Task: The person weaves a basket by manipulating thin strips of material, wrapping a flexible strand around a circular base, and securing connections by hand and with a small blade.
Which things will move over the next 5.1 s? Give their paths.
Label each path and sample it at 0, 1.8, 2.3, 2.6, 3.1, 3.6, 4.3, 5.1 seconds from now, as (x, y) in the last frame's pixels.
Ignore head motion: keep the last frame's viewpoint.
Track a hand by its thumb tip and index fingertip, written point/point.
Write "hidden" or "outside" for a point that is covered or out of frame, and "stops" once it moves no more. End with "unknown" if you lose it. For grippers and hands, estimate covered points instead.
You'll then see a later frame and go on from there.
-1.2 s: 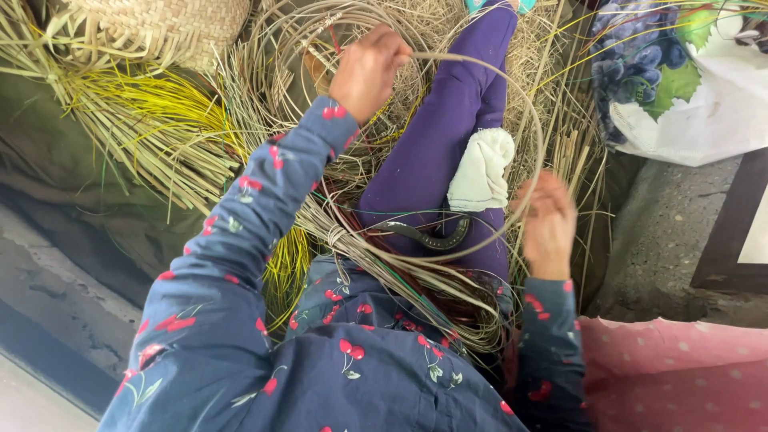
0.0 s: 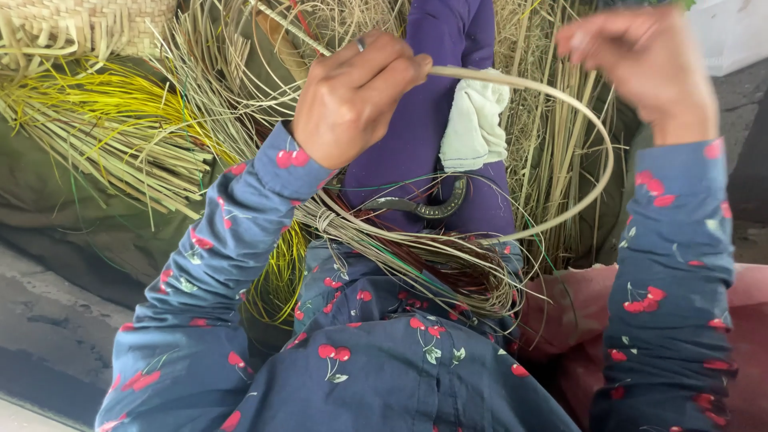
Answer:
pale cane hoop: (546, 89) (470, 52) (466, 54) (436, 66) (414, 72) (423, 83) (411, 101) (468, 90)
thin pale binding strip: hidden (405, 28) (372, 220) (463, 213) (514, 257) (541, 248) (542, 260) (538, 257)
left hand: (421, 66)/(416, 69) (337, 79)/(356, 74) (351, 71)/(366, 70) (357, 79)/(378, 75) (361, 84)/(387, 79) (389, 71)/(374, 33) (417, 35)/(409, 59) (425, 90)/(444, 79)
right hand: (568, 49)/(552, 44) outside (411, 227)/(385, 213) (405, 88)/(410, 52) (428, 86)/(420, 63) (444, 98)/(438, 81) (439, 111)/(430, 102) (484, 90)/(471, 98)

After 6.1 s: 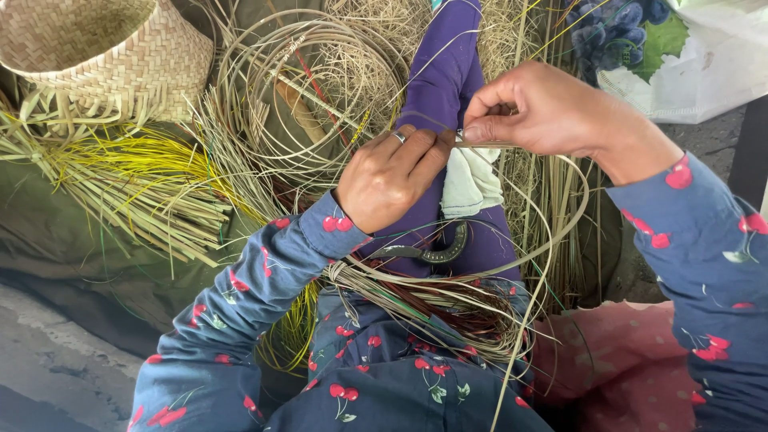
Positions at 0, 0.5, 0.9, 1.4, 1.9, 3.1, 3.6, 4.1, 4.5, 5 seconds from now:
pale cane hoop: (480, 144) (507, 138) (500, 127) (460, 90) (411, 67) (504, 119) (495, 120) (501, 119) (522, 124) (483, 113)
thin pale binding strip: (544, 276) (536, 269) (524, 264) (486, 245) (421, 214) (529, 256) (505, 241) (512, 251) (554, 78) (532, 58)
left hand: (432, 146)/(447, 138) (425, 141)/(439, 133) (407, 138)/(418, 126) (353, 112)/(351, 103) (293, 125)/(294, 123) (477, 113)/(486, 103) (470, 110)/(466, 119) (464, 109)/(462, 114) (457, 111)/(467, 114) (453, 107)/(450, 112)
right hand: (465, 140)/(473, 143) (588, 48)/(581, 61) (696, 44)/(689, 16) (530, 116)/(509, 103) (606, 133)/(591, 135) (513, 128)/(500, 115) (512, 130)/(498, 119) (491, 152)/(527, 122) (621, 26)/(609, 29) (497, 121)/(492, 111)

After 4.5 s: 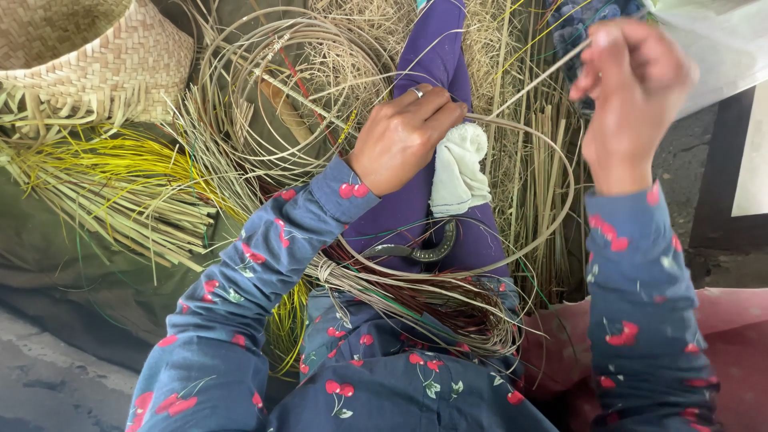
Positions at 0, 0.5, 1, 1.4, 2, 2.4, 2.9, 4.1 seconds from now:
pale cane hoop: (510, 124) (471, 113) (461, 114) (467, 119) (476, 123) (474, 124) (474, 125) (446, 130)
thin pale binding strip: (540, 78) (519, 59) (446, 66) (461, 108) (448, 89) (459, 84) (466, 122) (417, 151)
left hand: (445, 111)/(455, 114) (442, 108)/(439, 113) (436, 110)/(441, 113) (448, 114)/(451, 118) (449, 117)/(455, 121) (445, 117)/(454, 116) (447, 115)/(451, 119) (487, 169)/(491, 154)
right hand: (604, 28)/(593, 31) (485, 121)/(480, 111) (467, 109)/(471, 113) (481, 123)/(468, 119) (492, 131)/(472, 99) (483, 134)/(475, 110) (491, 132)/(469, 118) (532, 133)/(485, 133)

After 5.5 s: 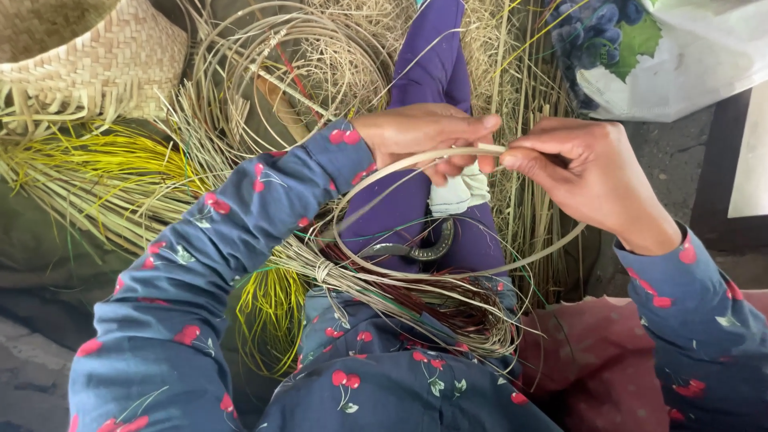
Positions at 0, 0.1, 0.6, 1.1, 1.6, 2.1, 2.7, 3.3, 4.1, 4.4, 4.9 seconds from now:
pale cane hoop: (456, 151) (453, 151) (439, 153) (440, 155) (446, 164) (457, 169) (437, 168) (438, 175) (442, 173) (444, 168) (444, 197)
thin pale binding strip: (378, 198) (420, 227) (489, 158) (392, 213) (435, 218) (381, 230) (391, 206) (417, 246) (390, 226) (486, 209) (421, 218)
left hand: (497, 124)/(489, 176) (503, 132)/(492, 153) (483, 172)/(471, 181) (466, 224)/(456, 229) (471, 156)/(489, 160) (497, 151)/(473, 161) (465, 216)/(457, 239) (500, 156)/(495, 205) (463, 202)/(460, 227) (506, 304)/(480, 282) (512, 181)/(490, 216)
right hand: (505, 157)/(496, 161) (503, 161)/(497, 162) (507, 153)/(486, 159) (483, 163)/(494, 171) (493, 171)/(494, 174) (492, 176)/(517, 194) (489, 174)/(506, 186) (494, 178)/(528, 205) (497, 178)/(516, 198) (494, 169)/(537, 199) (493, 201)/(524, 218)

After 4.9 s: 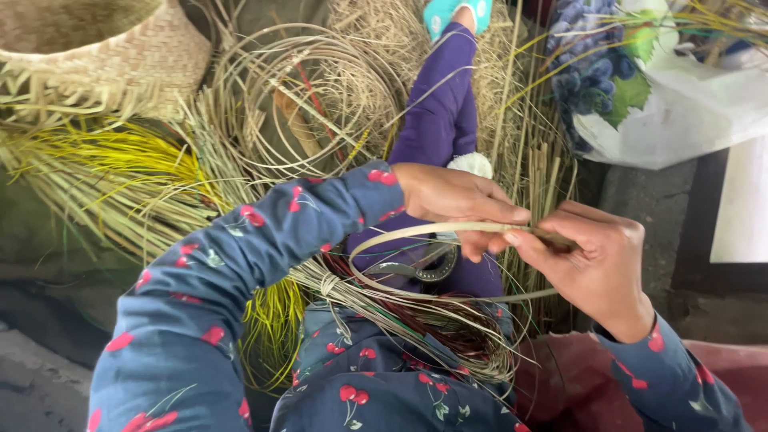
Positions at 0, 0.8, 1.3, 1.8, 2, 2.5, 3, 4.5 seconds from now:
pale cane hoop: (462, 226) (460, 190) (503, 210) (515, 207) (524, 193) (520, 170) (546, 179) (519, 152)
thin pale binding strip: (438, 244) (417, 225) (476, 253) (438, 216) (591, 115) (594, 167) (493, 191) (482, 183)
left hand: (530, 217)/(503, 248) (508, 246)/(504, 258) (547, 175)/(477, 192) (511, 207)/(511, 209) (503, 186)/(498, 192) (489, 160)/(486, 169) (494, 166)/(485, 169) (495, 154)/(488, 158)
right hand: (509, 234)/(536, 252) (520, 203)/(549, 227) (506, 212)/(532, 228) (510, 205)/(528, 221) (511, 204)/(515, 187) (512, 186)/(515, 181) (504, 221)/(480, 201) (526, 157)/(503, 140)

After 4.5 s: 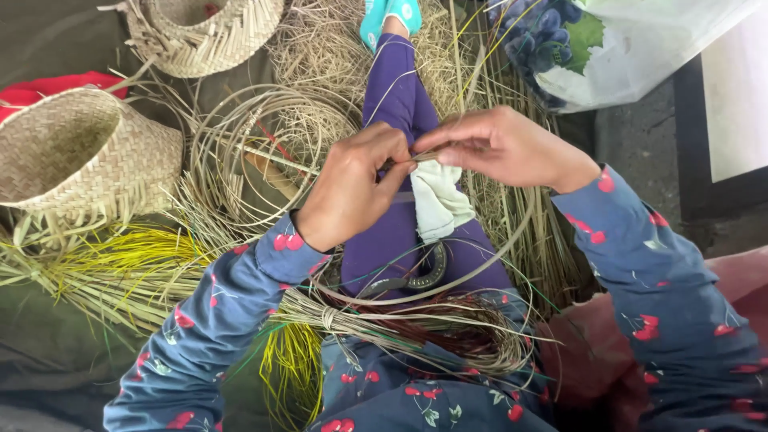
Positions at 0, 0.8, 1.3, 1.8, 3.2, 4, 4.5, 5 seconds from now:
pale cane hoop: (430, 156) (413, 153) (432, 161) (441, 171) (442, 175) (431, 179) (461, 183) (420, 166)
thin pale binding strip: (406, 196) (408, 229) (383, 219) (429, 145) (486, 159) (441, 157) (465, 161) (402, 232)
left hand: (409, 165)/(400, 173) (389, 156)/(381, 170) (397, 171)/(388, 188) (396, 183)/(381, 189) (410, 188)/(414, 204) (421, 189)/(401, 194) (413, 194)/(455, 179) (404, 172)/(394, 181)
right hand: (438, 159)/(414, 149) (417, 167)/(413, 168) (431, 134)/(430, 142) (467, 127)/(463, 128) (445, 149)/(434, 151) (449, 178)/(442, 179) (432, 148)/(433, 163) (434, 170)/(422, 174)

